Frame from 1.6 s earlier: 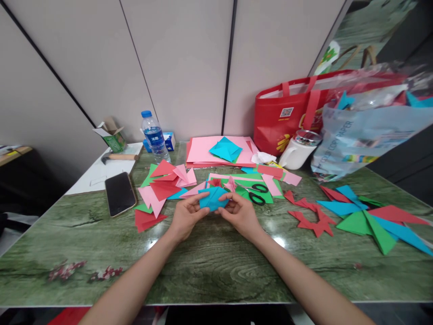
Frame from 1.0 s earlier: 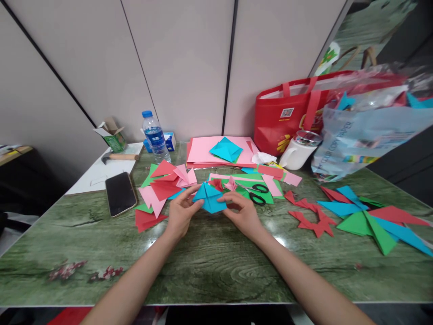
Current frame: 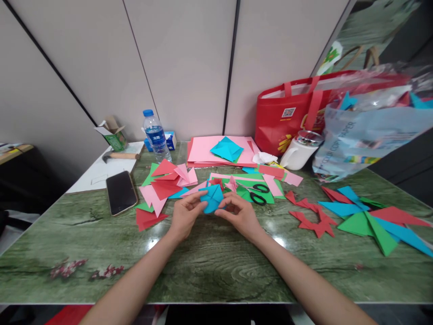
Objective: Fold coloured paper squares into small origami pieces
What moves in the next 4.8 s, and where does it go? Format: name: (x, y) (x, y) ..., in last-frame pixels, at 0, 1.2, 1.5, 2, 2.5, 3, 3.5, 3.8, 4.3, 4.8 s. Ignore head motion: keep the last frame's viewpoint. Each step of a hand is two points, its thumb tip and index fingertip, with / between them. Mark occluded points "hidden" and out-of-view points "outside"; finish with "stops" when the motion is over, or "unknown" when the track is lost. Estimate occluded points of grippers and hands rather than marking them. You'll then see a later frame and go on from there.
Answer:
small blue origami piece: (212, 199) (216, 198) (215, 198) (211, 196) (212, 198) (214, 201) (211, 206) (208, 209) (211, 216) (214, 212)
left hand: (209, 204)/(207, 192) (217, 213)/(215, 198) (215, 211)/(213, 198) (211, 208)/(210, 195) (213, 208)/(212, 196) (213, 210)/(212, 195) (208, 202)/(208, 194) (208, 200)/(210, 204) (216, 209)/(213, 216) (220, 217)/(219, 218)
right hand: (215, 213)/(220, 211) (218, 207)/(226, 208) (217, 210)/(222, 204) (221, 205)/(218, 201) (221, 205)/(222, 201) (221, 207)/(218, 197) (219, 211)/(214, 201) (217, 214)/(212, 206) (217, 206)/(214, 206) (218, 205)/(217, 208)

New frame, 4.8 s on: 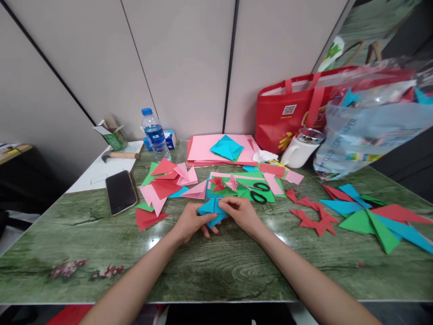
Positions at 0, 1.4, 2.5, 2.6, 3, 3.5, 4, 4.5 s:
small blue origami piece: (214, 211) (214, 192) (213, 193) (213, 193) (214, 193) (213, 193) (214, 196) (214, 198)
left hand: (220, 216)/(219, 218) (212, 206)/(211, 205) (213, 207)/(211, 208) (213, 207)/(210, 209) (213, 207)/(210, 208) (213, 206)/(209, 205) (214, 207)/(201, 190) (213, 208)/(204, 191)
right hand: (218, 204)/(217, 207) (221, 204)/(221, 206) (218, 204)/(220, 207) (218, 205)/(220, 207) (218, 205)/(220, 207) (218, 205)/(225, 201) (217, 207)/(225, 192) (217, 209)/(220, 191)

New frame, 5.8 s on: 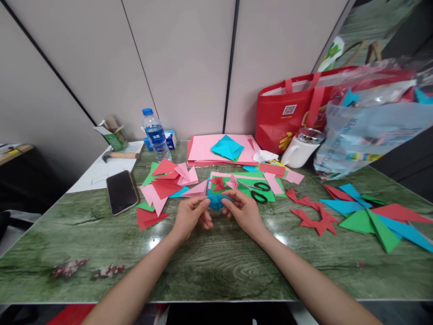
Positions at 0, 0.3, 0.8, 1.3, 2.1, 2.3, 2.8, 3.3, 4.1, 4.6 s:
small blue origami piece: (216, 202) (215, 201) (215, 205) (215, 204) (217, 206) (216, 207) (220, 213) (221, 215) (215, 201) (213, 205)
left hand: (211, 201)/(213, 202) (211, 200)/(212, 203) (216, 205)/(216, 207) (212, 202)/(213, 199) (217, 210)/(216, 204) (213, 202)/(216, 205) (222, 217)/(222, 215) (225, 217)/(223, 222) (220, 210)/(217, 212) (217, 210)/(212, 200)
right hand: (222, 200)/(222, 196) (222, 200)/(221, 200) (217, 205)/(220, 203) (221, 203)/(222, 200) (221, 207)/(222, 203) (224, 200)/(222, 201) (220, 205)/(222, 201) (220, 201)/(220, 204) (218, 208)/(214, 201) (218, 208)/(214, 205)

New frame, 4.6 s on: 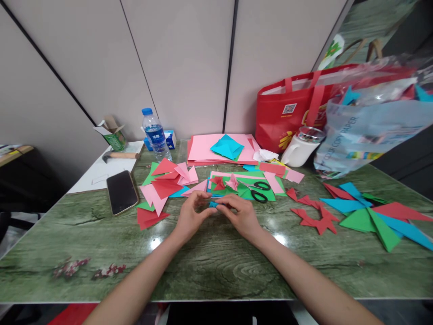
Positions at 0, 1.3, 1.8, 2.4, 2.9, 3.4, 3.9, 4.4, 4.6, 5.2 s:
small blue origami piece: (213, 205) (217, 206) (218, 207) (220, 197) (252, 183) stops
creased blue paper square: (179, 192) (179, 192) (179, 192) (179, 192) (184, 189) (178, 181) (219, 200) (223, 204) (215, 208) (216, 210)
pink folded paper triangle: (198, 188) (198, 188) (198, 188) (198, 188) (198, 188) (193, 176) stops
left hand: (217, 210)/(212, 200) (223, 215)/(214, 213) (222, 214)/(214, 218) (204, 204)/(206, 204) (176, 195)/(183, 192) (170, 188)/(170, 179) (206, 206)/(215, 199) (225, 224)/(220, 196) (214, 205)/(214, 206) (212, 207)/(215, 201)
right hand: (218, 207)/(214, 204) (216, 210)/(220, 203) (216, 209)/(216, 205) (226, 194)/(225, 195) (246, 184)/(250, 187) (227, 194)/(227, 196) (223, 199)/(225, 197) (214, 214)/(227, 208) (218, 207)/(220, 201) (221, 199)/(222, 203)

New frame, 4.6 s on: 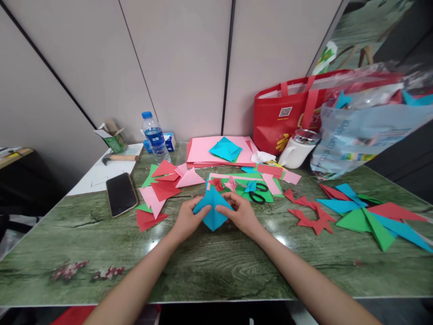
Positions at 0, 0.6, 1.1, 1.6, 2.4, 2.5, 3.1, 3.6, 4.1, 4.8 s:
creased blue paper square: (213, 209) (215, 211) (210, 203) (214, 205) (215, 198) (213, 202) (213, 205) (213, 204) (214, 205) (214, 208)
left hand: (212, 206)/(213, 207) (210, 208)/(214, 203) (210, 205)/(209, 205) (212, 206)/(212, 202) (213, 209)/(201, 186) (215, 209)/(208, 192) (214, 210)/(212, 198) (211, 204)/(209, 195) (211, 205)/(210, 197) (213, 208)/(212, 203)
right hand: (216, 208)/(219, 202) (220, 201)/(221, 204) (218, 208)/(219, 210) (219, 203)/(220, 205) (224, 198)/(225, 198) (222, 202)/(223, 200) stops

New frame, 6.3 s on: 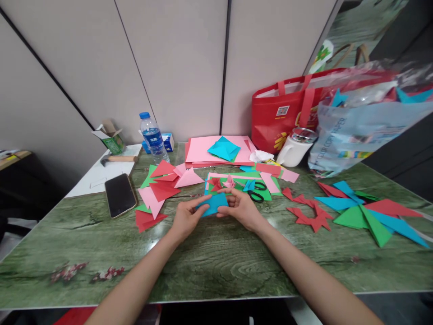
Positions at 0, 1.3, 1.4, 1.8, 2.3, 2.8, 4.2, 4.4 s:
creased blue paper square: (213, 204) (211, 205) (211, 205) (214, 198) (212, 203) (210, 201) (212, 192) (213, 192)
left hand: (210, 207)/(212, 198) (211, 214)/(207, 188) (210, 214)/(208, 187) (210, 212)/(208, 188) (211, 206)/(212, 198) (214, 209)/(216, 198) (199, 194)/(199, 183) (210, 210)/(213, 194)
right hand: (218, 210)/(218, 194) (218, 208)/(214, 204) (219, 207)/(215, 202) (223, 201)/(222, 193) (213, 213)/(212, 205) (213, 212)/(212, 202) (221, 202)/(219, 198) (221, 203)/(219, 198)

